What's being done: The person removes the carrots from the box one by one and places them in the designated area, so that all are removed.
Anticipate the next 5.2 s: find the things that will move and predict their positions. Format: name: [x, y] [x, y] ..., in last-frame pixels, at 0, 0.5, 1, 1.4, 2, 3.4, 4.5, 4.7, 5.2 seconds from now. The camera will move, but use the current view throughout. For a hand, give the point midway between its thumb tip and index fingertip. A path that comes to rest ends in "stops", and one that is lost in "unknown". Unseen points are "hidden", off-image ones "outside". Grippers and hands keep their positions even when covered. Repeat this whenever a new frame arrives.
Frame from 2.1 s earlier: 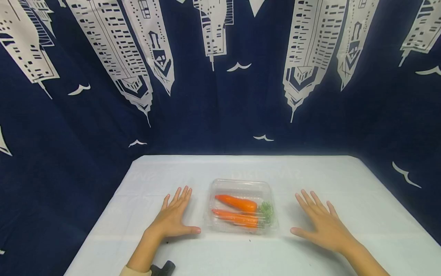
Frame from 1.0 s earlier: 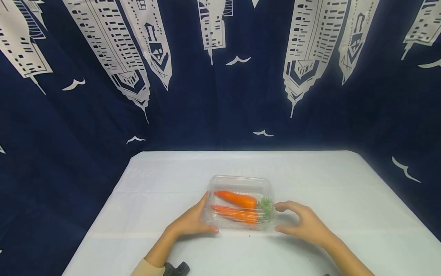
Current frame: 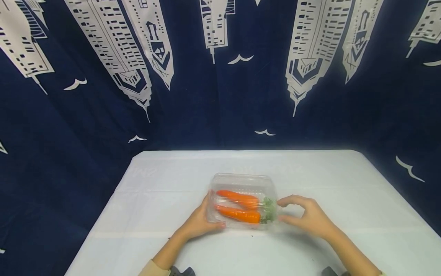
clear plastic clamshell box lid: [243, 192] [244, 180] [244, 160] [243, 154] [240, 161] [240, 166] stops
right hand: [283, 211] [284, 187] [281, 159] [278, 157] [275, 169] [263, 172] [247, 202] stops

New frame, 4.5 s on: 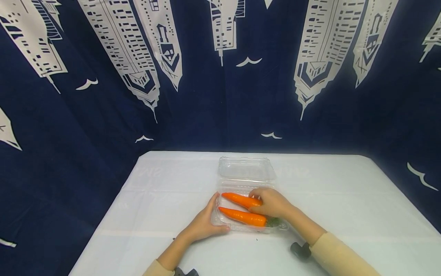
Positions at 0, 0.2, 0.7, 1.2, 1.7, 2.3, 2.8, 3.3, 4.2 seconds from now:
shorter orange carrot with green top: [248, 202] [248, 202] [248, 199] [249, 190] [261, 176] [280, 173] [289, 177] [295, 182] [295, 189]
right hand: [253, 205] [253, 205] [253, 202] [255, 193] [267, 182] [286, 177] [296, 181] [302, 186] [303, 193]

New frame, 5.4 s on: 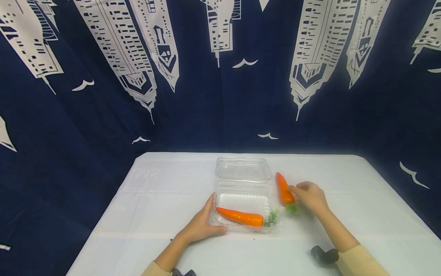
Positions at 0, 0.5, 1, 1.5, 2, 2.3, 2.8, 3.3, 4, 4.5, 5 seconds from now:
longer orange carrot with green top: [245, 219] [245, 219] [245, 219] [245, 219] [245, 219] [244, 218] [244, 216] [245, 211] [251, 198] [259, 192] [272, 187]
right hand: [298, 188] [287, 183] [266, 193] [253, 210] [252, 215] [251, 217] [251, 218] [251, 213] [256, 201] [265, 193] [279, 188]

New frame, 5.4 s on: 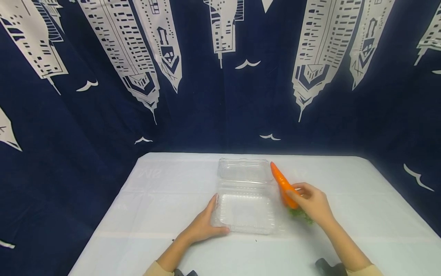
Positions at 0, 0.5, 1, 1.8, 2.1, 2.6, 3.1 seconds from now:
longer orange carrot with green top: [286, 188] [300, 188] [310, 187] [318, 187] [320, 189] [320, 190] [319, 192]
right hand: [293, 189] [307, 190] [318, 189] [327, 189] [329, 191] [331, 193] [329, 194]

